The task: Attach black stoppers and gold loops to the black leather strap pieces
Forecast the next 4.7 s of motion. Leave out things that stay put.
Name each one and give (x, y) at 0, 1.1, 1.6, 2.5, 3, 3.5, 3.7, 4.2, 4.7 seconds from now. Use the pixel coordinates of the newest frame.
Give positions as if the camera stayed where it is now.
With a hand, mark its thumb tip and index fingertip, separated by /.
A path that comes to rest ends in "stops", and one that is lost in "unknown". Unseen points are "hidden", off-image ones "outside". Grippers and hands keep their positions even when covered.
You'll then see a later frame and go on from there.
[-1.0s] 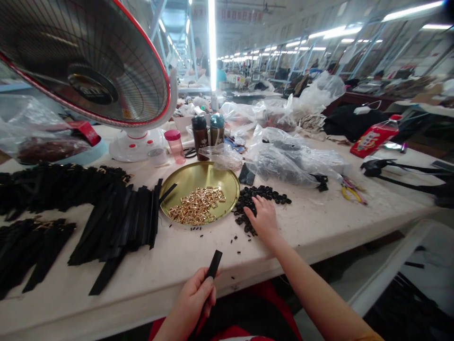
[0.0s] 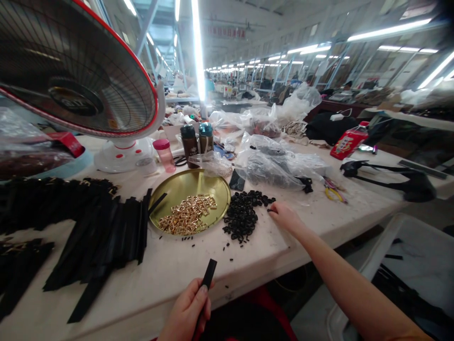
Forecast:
black leather strap: (207, 280) (212, 282) (221, 293) (160, 263) (161, 274) (165, 282) (161, 285) (190, 279) (203, 278)
small black stopper: (270, 210) (220, 272) hidden hidden hidden hidden hidden hidden hidden
left hand: (211, 285)/(210, 292) (207, 290)/(209, 302) (213, 313)/(219, 303) (156, 270)/(164, 268) (157, 277)/(168, 284) (162, 283)/(171, 289) (161, 285)/(171, 289) (191, 289)/(197, 287) (199, 292)/(205, 293)
right hand: (272, 213)/(272, 213) (220, 277)/(217, 268) (227, 291)/(226, 282) (187, 203)/(187, 199) (196, 225)/(195, 216) (196, 220)/(202, 213) (194, 226)/(195, 215) (189, 272)/(202, 280) (209, 262)/(217, 273)

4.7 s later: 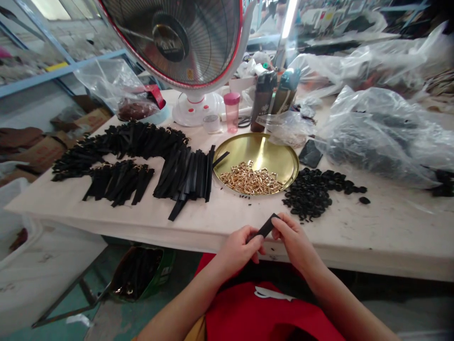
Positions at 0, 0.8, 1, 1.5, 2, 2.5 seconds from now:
black leather strap: (264, 230) (270, 234) (281, 235) (266, 222) (259, 218) (256, 229)
gold metal loop: (273, 219) (261, 242) (270, 240) hidden hidden hidden
left hand: (261, 238)/(263, 241) (263, 245)/(266, 252) (273, 248)/(272, 257) (271, 228)/(262, 239) (264, 224)/(257, 234) (259, 235)/(256, 244)
right hand: (272, 219)/(277, 231) (266, 242)/(262, 239) (274, 240)/(273, 244) (331, 211)/(325, 219) (336, 182)/(331, 179) (332, 190)/(333, 196)

